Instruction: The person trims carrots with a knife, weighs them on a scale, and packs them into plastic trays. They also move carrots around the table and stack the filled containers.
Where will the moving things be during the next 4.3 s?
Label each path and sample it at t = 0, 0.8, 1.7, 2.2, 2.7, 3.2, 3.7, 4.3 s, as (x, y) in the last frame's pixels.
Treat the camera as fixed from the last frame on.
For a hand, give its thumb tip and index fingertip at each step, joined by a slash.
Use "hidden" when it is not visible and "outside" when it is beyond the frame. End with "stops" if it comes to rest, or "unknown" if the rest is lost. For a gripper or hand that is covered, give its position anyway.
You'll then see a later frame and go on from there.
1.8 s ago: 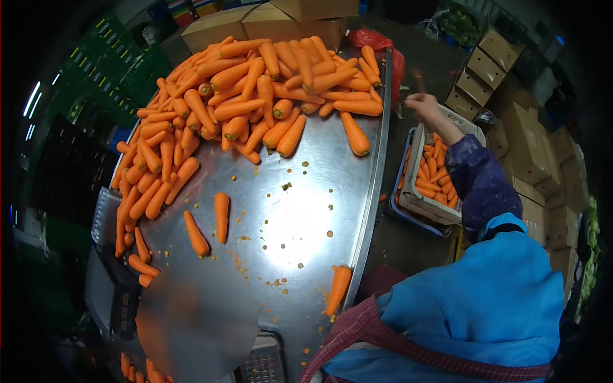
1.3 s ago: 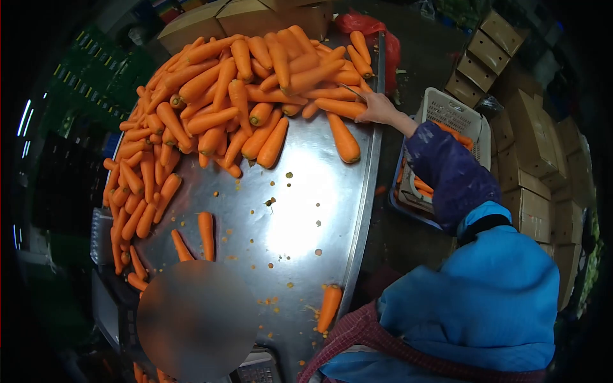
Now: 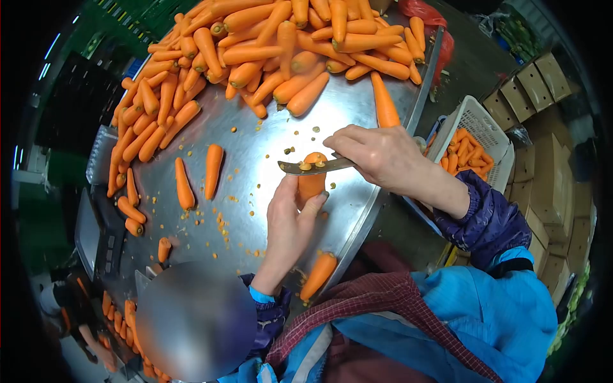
curved knife: (321, 166) (403, 120) (386, 80) (377, 61) (346, 40) (491, 91) (306, 102) (343, 101)
thick carrot: (312, 180) (282, 200) (285, 199) (282, 205) (281, 209) (278, 208) (271, 214) (267, 213)
thick carrot: (308, 94) (308, 94) (308, 94) (308, 94) (308, 94) (308, 94) (301, 105) (291, 103)
tapered carrot: (385, 103) (373, 108) (334, 137) stops
small carrot: hidden hidden hidden hidden (328, 61) (484, 117) hidden hidden
left hand: (323, 197)/(311, 174) (277, 181)/(286, 175) (290, 183)/(288, 182) (286, 190)/(283, 189) (282, 194)/(282, 194) (280, 192)/(279, 193) (272, 198)/(273, 199) (265, 204)/(272, 178)
right hand: (349, 154)/(338, 144) (381, 116)/(379, 118) (361, 49)/(364, 35) (359, 80)/(366, 78) (324, 50)/(346, 48) (480, 95)/(487, 81) (305, 109)/(298, 101) (318, 108)/(312, 93)

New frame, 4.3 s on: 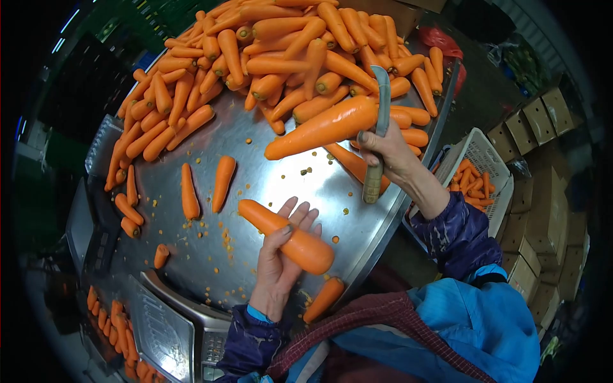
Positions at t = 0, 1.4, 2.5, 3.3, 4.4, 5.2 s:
curved knife: (379, 134) (328, 218) (324, 227) (359, 147) (371, 207) (340, 180)
thick carrot: (287, 237) (288, 227) (276, 218) (290, 249) (294, 244) (324, 258)
thick carrot: (324, 127) (295, 253) (285, 243) (275, 234) (277, 279) (321, 291)
long carrot: (391, 118) (391, 118) (391, 118) (391, 118) (314, 214) (305, 227)
left hand: (289, 229)/(293, 201) (312, 262)/(284, 214) (296, 247)/(267, 210) (299, 250)/(277, 215) (285, 288)/(289, 217) (330, 300)/(323, 245)
right hand: (356, 138)/(347, 120) (343, 210)/(327, 204) (338, 212)/(322, 204) (353, 155)/(355, 149) (356, 233)/(346, 216) (350, 176)/(341, 167)

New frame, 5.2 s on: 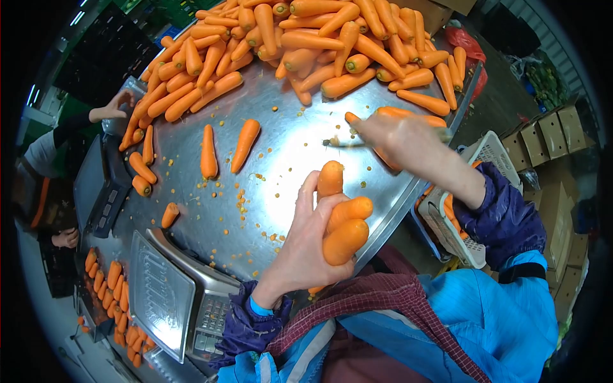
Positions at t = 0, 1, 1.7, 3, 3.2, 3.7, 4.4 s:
curved knife: (369, 142) (335, 153) (171, 287) (158, 283) (155, 276) (157, 270) (113, 268)
thick carrot: (349, 212) (222, 267) (153, 328) (137, 318) (134, 323) (142, 314) (107, 312)
thick carrot: (345, 241) (210, 285) (166, 331) (162, 318) (160, 324) (166, 317) (122, 312)
long carrot: (330, 182) (267, 221) (170, 276) (154, 274) (153, 296) (157, 290) (113, 293)
clear plastic tray: (163, 292) (163, 292) (163, 292) (163, 292) (163, 292) (166, 300) (119, 302)
left hand: (348, 258)/(349, 197) (177, 278)/(198, 229) (141, 328)/(148, 302) (168, 331)/(154, 317) (162, 335)/(148, 321) (163, 336)/(156, 325) (122, 325)/(118, 319)
right hand: (378, 140)/(371, 130) (295, 156)/(310, 171) (143, 292)/(167, 281) (123, 260)/(147, 278) (135, 272)/(152, 275) (163, 277)/(162, 267) (114, 282)/(112, 272)

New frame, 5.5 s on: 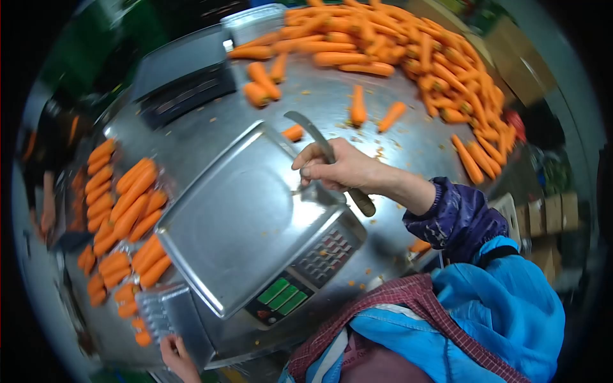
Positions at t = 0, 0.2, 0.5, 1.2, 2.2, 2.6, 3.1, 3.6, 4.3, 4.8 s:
curved knife: (330, 161) (373, 193) (404, 227) (468, 198) (492, 164) (481, 155) (476, 150) (500, 146) (483, 137) (476, 161)
tapered carrot: (467, 160) (467, 160) (467, 160) (467, 160) (453, 160) (451, 166) (460, 174) (467, 180) (466, 191) (437, 153)
thick carrot: (481, 160) (481, 160) (481, 160) (481, 160) (481, 160) (481, 160) (478, 156) (479, 152) (472, 164) (427, 145)
clear plastic tray: (165, 316) (164, 314) (160, 306) (231, 221) (234, 217) stops
left hand: (177, 340)/(177, 341) (181, 337)/(176, 338) (177, 333)/(171, 334) (242, 259)/(232, 253) (479, 158)/(469, 146) (470, 170)/(469, 150) (483, 164)/(472, 158) (496, 178)/(481, 153) (484, 182)/(477, 151) (427, 134)/(434, 131)
right hand: (307, 175)/(298, 171) (350, 202)/(341, 198) (386, 235)/(381, 231) (459, 201)/(456, 195) (488, 170)/(482, 164) (487, 161)/(487, 152) (478, 155)/(480, 152) (498, 152)/(487, 141) (486, 145)/(481, 138) (478, 154)/(478, 144)

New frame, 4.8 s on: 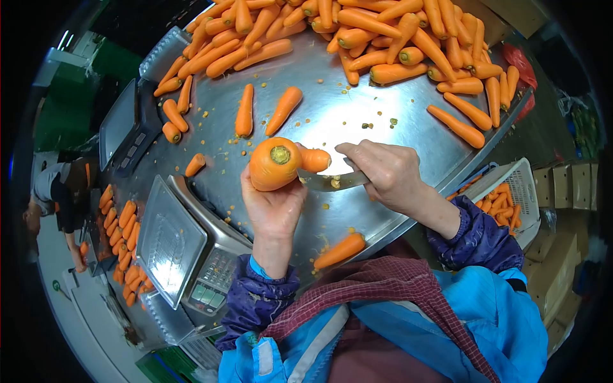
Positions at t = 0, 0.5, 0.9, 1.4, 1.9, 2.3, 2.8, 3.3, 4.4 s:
curved knife: (343, 180) (341, 134) (287, 175) (256, 218) (224, 225) (167, 231) (170, 231) (168, 232) (128, 224)
tapered carrot: (312, 160) (284, 176) (219, 203) (149, 245) (157, 244) (157, 244) (153, 251) (152, 255) (124, 244)
thick carrot: (275, 164) (247, 184) (235, 217) (160, 247) (163, 258) (163, 258) (161, 266) (157, 270) (129, 258)
clear plastic tray: (170, 239) (170, 239) (170, 239) (170, 239) (170, 239) (170, 239) (170, 239) (170, 239) (135, 249)
left hand: (251, 161)/(276, 145) (233, 176)/(259, 160) (188, 215)/(213, 193) (164, 258)/(143, 234) (140, 291)/(125, 280) (156, 296)/(144, 284) (156, 284)/(150, 276) (139, 297)/(137, 295) (132, 280)/(130, 276)
right hand: (358, 161)/(345, 149) (347, 138)/(336, 125) (263, 196)/(261, 197) (240, 223)/(258, 230) (215, 231)/(221, 228) (166, 242)/(170, 232) (172, 241)/(175, 234) (169, 241)/(173, 235) (135, 234)/(134, 229)

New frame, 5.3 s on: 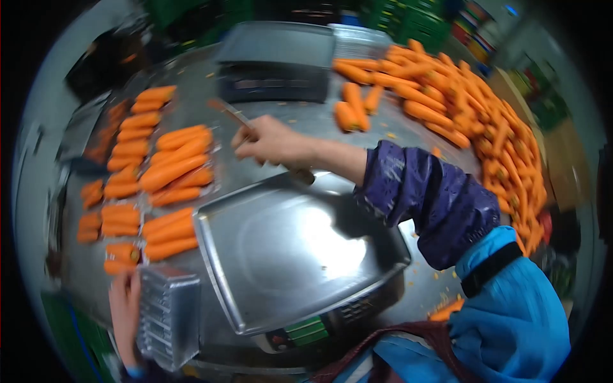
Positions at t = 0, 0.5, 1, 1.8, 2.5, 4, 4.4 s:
curved knife: (257, 136) (441, 234) (471, 185) (449, 148) (504, 244) (506, 257) (506, 259)
long thick carrot: (428, 115) (428, 115) (428, 115) (431, 145) (469, 238) (453, 238) (443, 244)
clear plastic tray: (158, 314) (160, 305) (161, 312) (325, 229) (312, 246) stops
left hand: (136, 276)/(137, 280) (173, 339)/(167, 339) (149, 342)/(145, 341) (325, 272)/(324, 278) (425, 282)/(421, 268) (456, 229)/(465, 222) (442, 239)/(457, 231)
right hand: (239, 156)/(241, 153) (433, 250)/(424, 247) (462, 186)/(458, 184) (446, 163)/(451, 154) (498, 263)/(479, 259) (505, 251)/(511, 240) (509, 248)/(514, 239)

